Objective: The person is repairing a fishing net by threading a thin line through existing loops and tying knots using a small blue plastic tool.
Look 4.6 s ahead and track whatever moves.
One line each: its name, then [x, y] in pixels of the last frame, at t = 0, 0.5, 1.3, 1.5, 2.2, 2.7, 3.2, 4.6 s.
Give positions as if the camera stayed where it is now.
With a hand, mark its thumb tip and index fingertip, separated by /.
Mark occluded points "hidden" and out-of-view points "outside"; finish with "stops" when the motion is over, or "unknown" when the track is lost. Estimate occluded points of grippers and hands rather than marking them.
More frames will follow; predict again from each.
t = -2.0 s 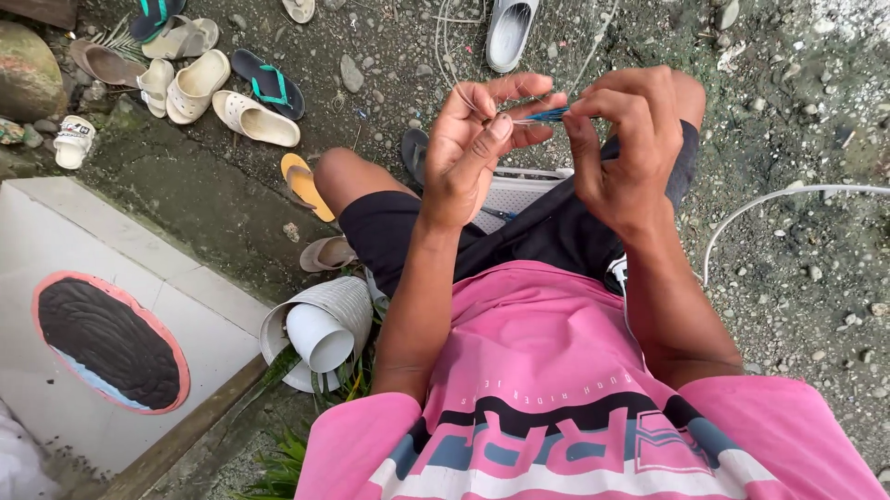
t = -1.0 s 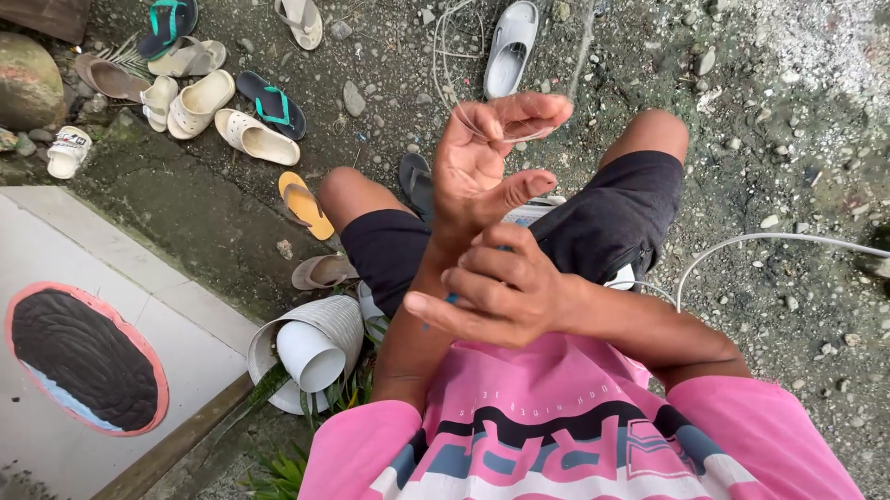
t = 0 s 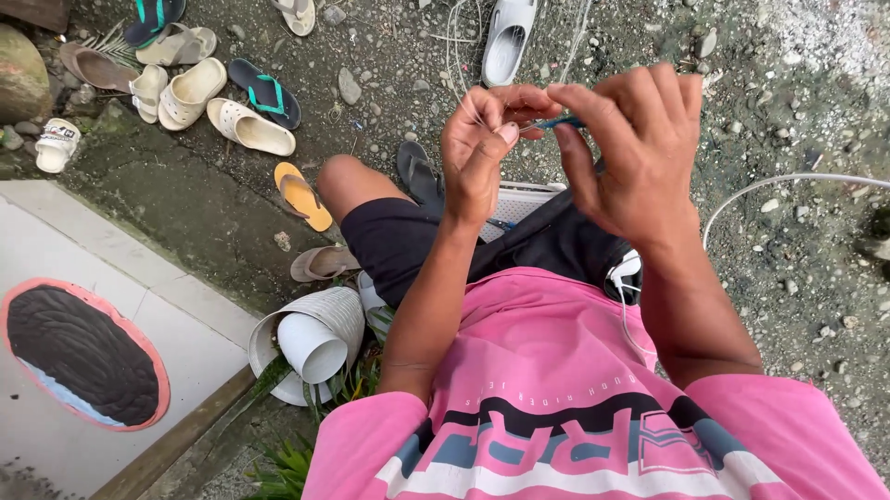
small blue netting needle: [567, 122] [525, 165] [561, 199] [568, 183] [568, 223] [552, 228] [537, 244] [618, 125]
clear fishing net with white edge line: [512, 128] [501, 124] [582, 84] [580, 91] [525, 125] [523, 118] [523, 116] [528, 123]
left hand: [513, 127]/[500, 130] [521, 129]/[508, 127] [566, 71]/[575, 67] [561, 88]/[574, 82] [504, 123]/[500, 118] [507, 120]/[499, 111] [505, 116]/[497, 113] [513, 109]/[500, 113]
right hand: [565, 121]/[562, 88] [525, 173]/[530, 152] [559, 224]/[533, 214] [540, 214]/[540, 209] [556, 201]/[548, 189] [538, 207]/[526, 192] [512, 226]/[509, 197] [606, 110]/[614, 107]

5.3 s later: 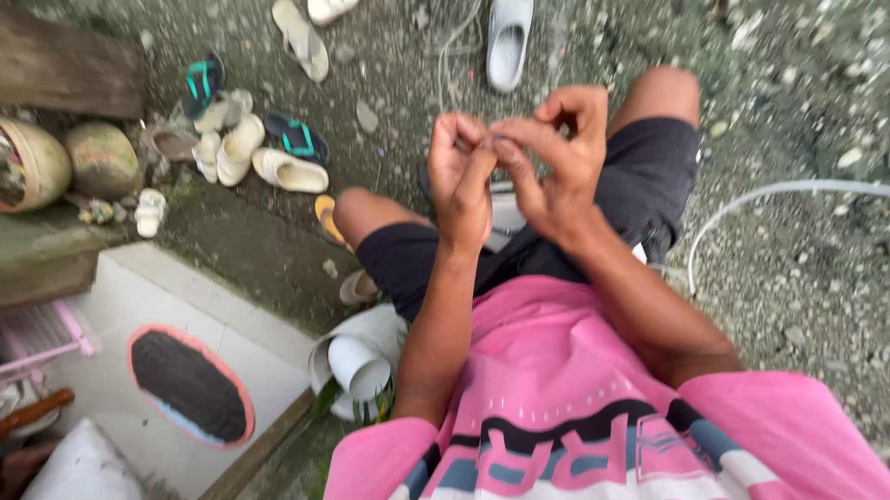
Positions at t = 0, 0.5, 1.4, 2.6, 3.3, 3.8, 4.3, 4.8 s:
small blue netting needle: [558, 161] [574, 166] [592, 165] [541, 197] [508, 167] [502, 145] [478, 136] [439, 160]
clear fishing net with white edge line: [480, 139] [498, 160] [479, 176] [491, 132] [487, 136] [493, 138] [458, 162] [415, 158]
left hand: [490, 139]/[473, 146] [487, 153]/[465, 149] [445, 135]/[454, 135] [462, 128]/[479, 121] [467, 139]/[481, 124] [475, 140]/[486, 127] [439, 160]/[444, 150] [436, 173]/[442, 149]
right hand: [507, 149]/[496, 130] [551, 187]/[566, 149] [592, 178]/[564, 162] [537, 200]/[558, 154] [502, 178]/[542, 149] [510, 134]/[520, 117] [482, 122]/[480, 128] [431, 173]/[426, 145]

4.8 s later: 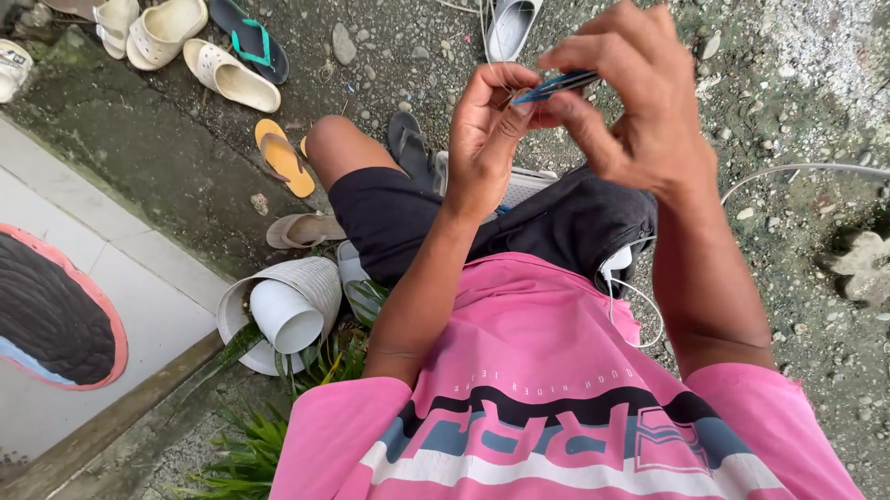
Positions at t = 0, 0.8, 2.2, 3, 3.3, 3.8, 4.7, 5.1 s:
small blue netting needle: [556, 86] [507, 293] [580, 134] [590, 210] [532, 200] [494, 201] [551, 263] [533, 273]
clear fishing net with white edge line: [503, 81] [547, 94] [561, 97] [531, 85] [545, 93] [547, 101] [557, 125] [543, 137]
left hand: [528, 104]/[533, 81] [545, 101]/[517, 85] [563, 104]/[541, 91] [516, 75]/[503, 76] [528, 85]/[515, 83] [536, 102]/[518, 91] [547, 136]/[512, 121] [537, 139]/[495, 130]
right hand: [547, 97]/[540, 65] [543, 304]/[495, 306] [555, 193]/[555, 148] [555, 202]/[547, 176] [504, 205]/[503, 149] [468, 216]/[477, 142] [532, 246]/[518, 227] [543, 252]/[503, 228]

